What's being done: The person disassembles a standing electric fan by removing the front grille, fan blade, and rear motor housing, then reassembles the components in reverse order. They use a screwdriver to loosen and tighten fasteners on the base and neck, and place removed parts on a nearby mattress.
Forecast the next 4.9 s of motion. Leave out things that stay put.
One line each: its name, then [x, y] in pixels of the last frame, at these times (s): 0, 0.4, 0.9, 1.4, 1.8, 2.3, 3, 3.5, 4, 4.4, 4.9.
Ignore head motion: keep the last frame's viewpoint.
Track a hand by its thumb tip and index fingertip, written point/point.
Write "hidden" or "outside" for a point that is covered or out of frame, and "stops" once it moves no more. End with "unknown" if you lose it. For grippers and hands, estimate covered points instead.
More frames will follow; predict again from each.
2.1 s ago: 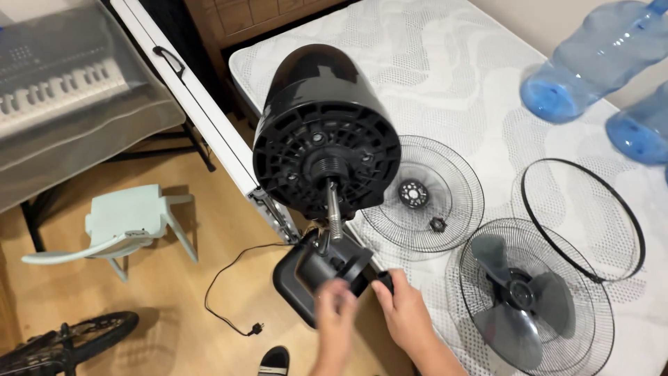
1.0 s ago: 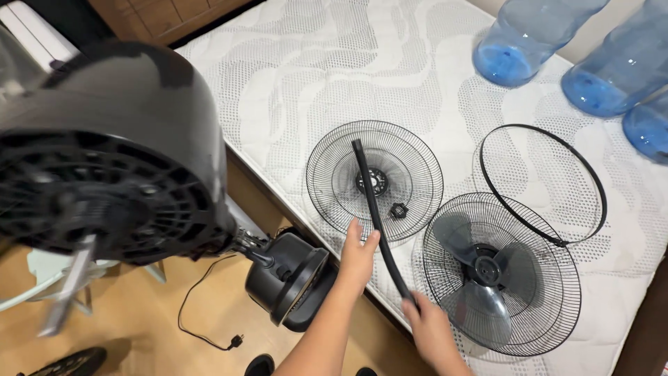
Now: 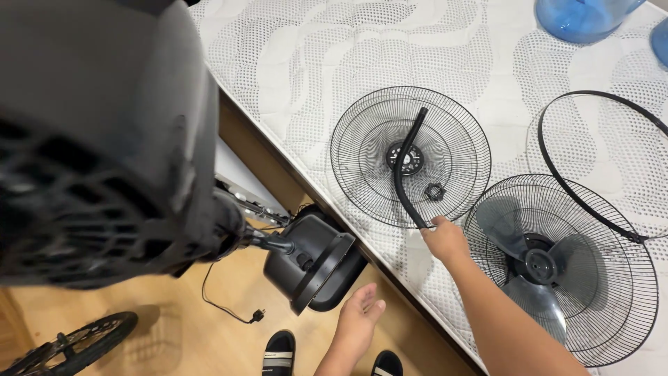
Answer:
black standing fan body: [214, 228] [254, 214] [328, 221] [327, 220] [329, 216] [332, 221] [337, 216] [250, 229] [252, 223] [272, 224] [300, 225]
left hand: [381, 304]/[373, 286] [292, 293]/[300, 300] [290, 243]/[298, 233] [288, 233]/[289, 232] [288, 233]/[287, 233] [295, 222]/[294, 231] [286, 242]/[291, 234] [283, 239]/[290, 233] [289, 236]/[292, 234] [292, 238]/[293, 238] [302, 233]/[302, 235]
right hand: [425, 230]/[437, 220] [330, 263]/[339, 247] [312, 272]/[324, 261] [311, 277]/[324, 259] [317, 273]/[330, 260] [316, 274]/[328, 262] [323, 275]/[334, 263] [268, 214]/[280, 233] [265, 209]/[282, 233] [273, 212]/[288, 232] [280, 220]/[293, 236]

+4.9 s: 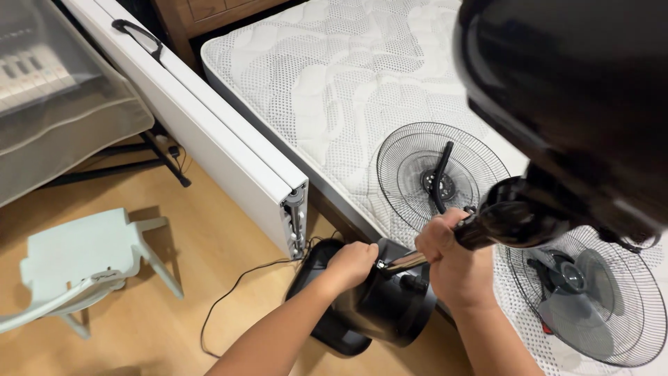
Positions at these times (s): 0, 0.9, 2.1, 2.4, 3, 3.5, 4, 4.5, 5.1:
black standing fan body: [515, 216] [652, 284] [635, 318] [655, 326] outside [562, 297] [414, 269] [413, 269] [425, 294]
white plastic tank with handle: hidden hidden hidden hidden hidden [348, 275] [352, 272] [334, 281] [336, 274]
left hand: [372, 252]/[368, 255] [355, 254]/[364, 254] [366, 257]/[368, 251] [368, 255]/[368, 255] [367, 263]/[371, 254] [339, 270]/[335, 260] [352, 266]/[350, 262] [345, 268]/[347, 265] [347, 269]/[330, 256]
right hand: [434, 224]/[445, 240] [401, 244]/[413, 248] [399, 238]/[415, 249] [401, 236]/[415, 249] [404, 247]/[416, 255] [419, 226]/[424, 232] [436, 242]/[440, 254] [432, 246]/[439, 262] [435, 253]/[442, 264]

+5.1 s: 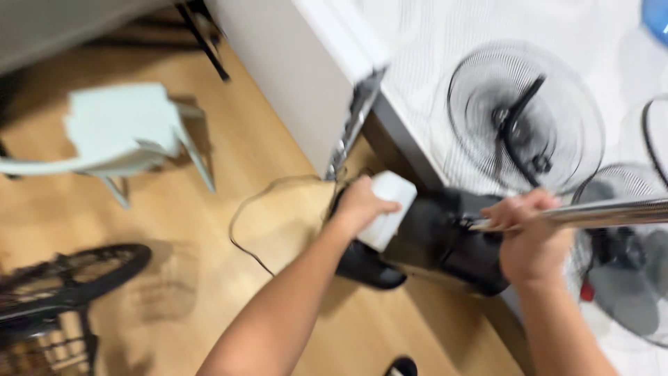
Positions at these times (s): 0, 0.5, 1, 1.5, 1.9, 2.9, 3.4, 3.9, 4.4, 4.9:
black standing fan body: [595, 214] hidden hidden hidden hidden hidden outside hidden hidden hidden
white plastic tank with handle: [386, 209] [441, 319] outside outside outside outside stops
left hand: [397, 207]/[377, 192] [414, 300]/[396, 266] [657, 356]/[624, 323] outside [626, 361]/[584, 338] [403, 235]/[403, 217] [418, 212]/[414, 223] [427, 225]/[425, 217] [432, 227]/[429, 220] [421, 222]/[414, 227]
right hand: [516, 202]/[522, 215] [497, 323]/[484, 299] outside outside outside [512, 200]/[520, 212] [517, 189]/[528, 208] [512, 192]/[525, 211] [528, 190]/[543, 215] [519, 199]/[535, 221]

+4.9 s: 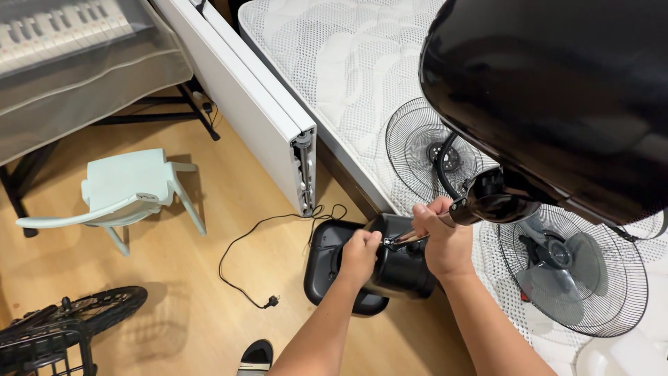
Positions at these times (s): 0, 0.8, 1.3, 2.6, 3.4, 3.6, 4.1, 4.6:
black standing fan body: [496, 198] [490, 205] [507, 203] [482, 193] [476, 185] [477, 185] stops
left hand: [378, 236]/[375, 241] [390, 251]/[393, 232] [400, 255]/[396, 231] [373, 224]/[371, 244] [378, 232]/[373, 241] [378, 234]/[370, 227] [375, 226]/[368, 245] [372, 223]/[367, 247]
right hand: [419, 209]/[430, 223] [418, 209]/[428, 223] [414, 211]/[422, 228] [405, 209]/[415, 225] [402, 208]/[413, 224] [400, 209]/[411, 220] [417, 206]/[431, 208] [419, 204]/[433, 206]

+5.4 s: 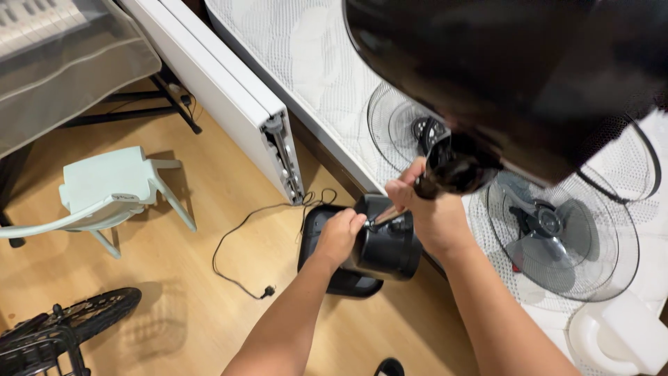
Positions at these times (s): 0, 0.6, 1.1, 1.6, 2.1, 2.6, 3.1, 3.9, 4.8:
black standing fan body: [457, 165] [452, 157] [448, 161] [445, 154] [447, 149] [420, 156] [385, 160] [421, 112] [424, 117]
black corrugated hose: [427, 136] [427, 136] [427, 136] [427, 136] [427, 136] [427, 136] [427, 136] [427, 136] [427, 157]
left hand: [363, 217]/[353, 223] [354, 211]/[349, 220] [355, 213]/[356, 224] [353, 209]/[351, 222] [351, 201]/[352, 220] [392, 229]/[377, 206] [358, 208]/[358, 199] [371, 204]/[372, 192] [343, 203]/[332, 210]
right hand: [389, 186]/[403, 191] [392, 182]/[407, 187] [393, 178]/[407, 182] [390, 178]/[404, 184] [390, 171]/[404, 177] [384, 160]/[386, 174] [339, 168]/[347, 169] [338, 190]/[343, 187] [452, 192]/[458, 187]

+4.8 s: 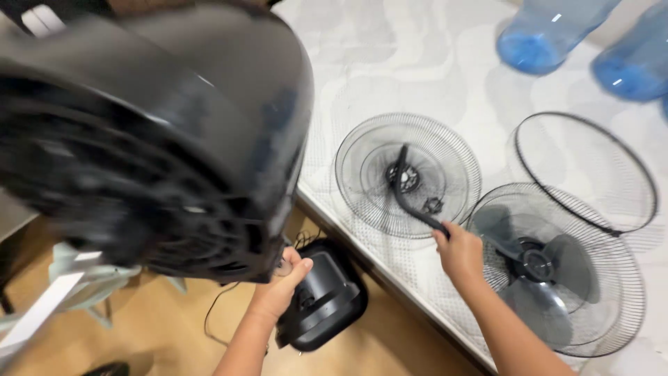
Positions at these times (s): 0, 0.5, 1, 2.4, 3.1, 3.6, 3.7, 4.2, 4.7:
black standing fan body: [273, 256] [198, 341] [198, 341] [176, 312] [176, 285] [152, 315] [155, 321] [162, 289] [159, 368]
black corrugated hose: [402, 198] outside outside outside outside outside outside outside [366, 373]
left hand: [308, 262]/[299, 269] [387, 326]/[386, 325] [354, 319]/[362, 326] [334, 328]/[317, 282] [327, 311]/[318, 278] [325, 316]/[317, 283] [323, 311]/[317, 282] [320, 306]/[313, 276] [334, 345]/[336, 326]
right hand: [435, 232]/[443, 226] outside/[445, 361] [363, 349]/[378, 334] [338, 311]/[329, 331] [332, 293]/[341, 307] [330, 301]/[346, 310] [328, 301]/[344, 311] [313, 297]/[327, 306] [381, 308]/[384, 320]

